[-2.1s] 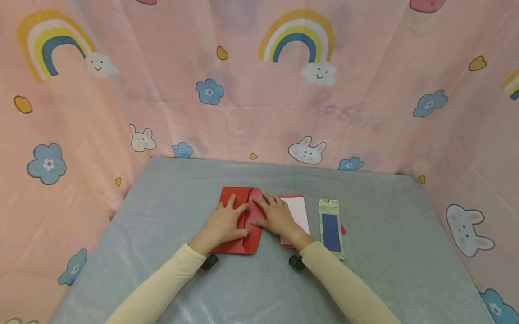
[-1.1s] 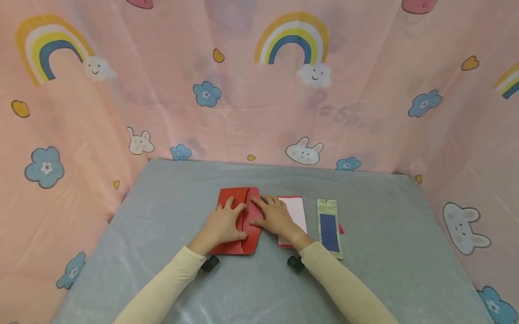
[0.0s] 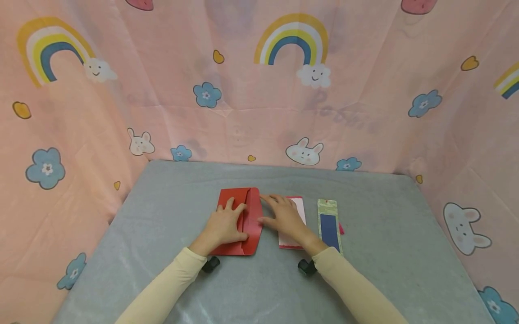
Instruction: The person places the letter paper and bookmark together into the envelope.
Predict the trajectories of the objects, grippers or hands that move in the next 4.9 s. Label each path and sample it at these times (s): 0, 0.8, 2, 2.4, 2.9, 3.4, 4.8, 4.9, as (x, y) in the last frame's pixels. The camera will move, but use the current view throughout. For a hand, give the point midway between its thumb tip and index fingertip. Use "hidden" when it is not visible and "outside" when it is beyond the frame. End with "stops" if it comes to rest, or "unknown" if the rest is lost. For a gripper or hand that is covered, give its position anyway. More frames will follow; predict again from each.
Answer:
right hand: (266, 206) (281, 206) (299, 210) stops

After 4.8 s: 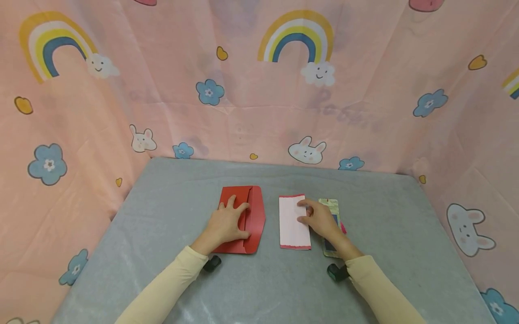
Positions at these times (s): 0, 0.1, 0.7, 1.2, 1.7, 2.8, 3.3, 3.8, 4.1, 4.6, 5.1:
white letter paper with red edges: (294, 222) (293, 222) (292, 221) (290, 219) (288, 217) (274, 217) (271, 217) (269, 217) (269, 215) (267, 216) (264, 216)
right hand: (304, 211) (305, 211) (304, 209) (303, 208) (302, 206) (287, 205) (283, 206) (283, 205) (282, 203) (280, 204) (277, 205)

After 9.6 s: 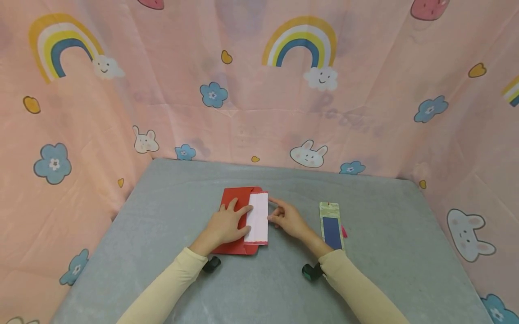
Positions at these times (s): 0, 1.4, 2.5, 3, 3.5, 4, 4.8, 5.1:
right hand: (276, 207) (271, 210) (266, 215) (266, 215) (267, 212) stops

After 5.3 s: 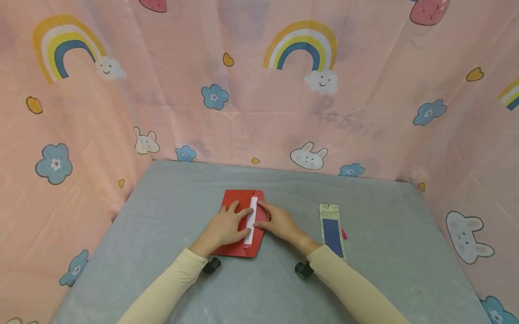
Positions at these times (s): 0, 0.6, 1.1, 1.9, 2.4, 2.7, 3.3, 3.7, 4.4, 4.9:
right hand: (263, 212) (260, 210) (258, 210) (257, 211) (258, 209) (262, 210) (280, 209) (301, 212) (333, 216) (336, 220)

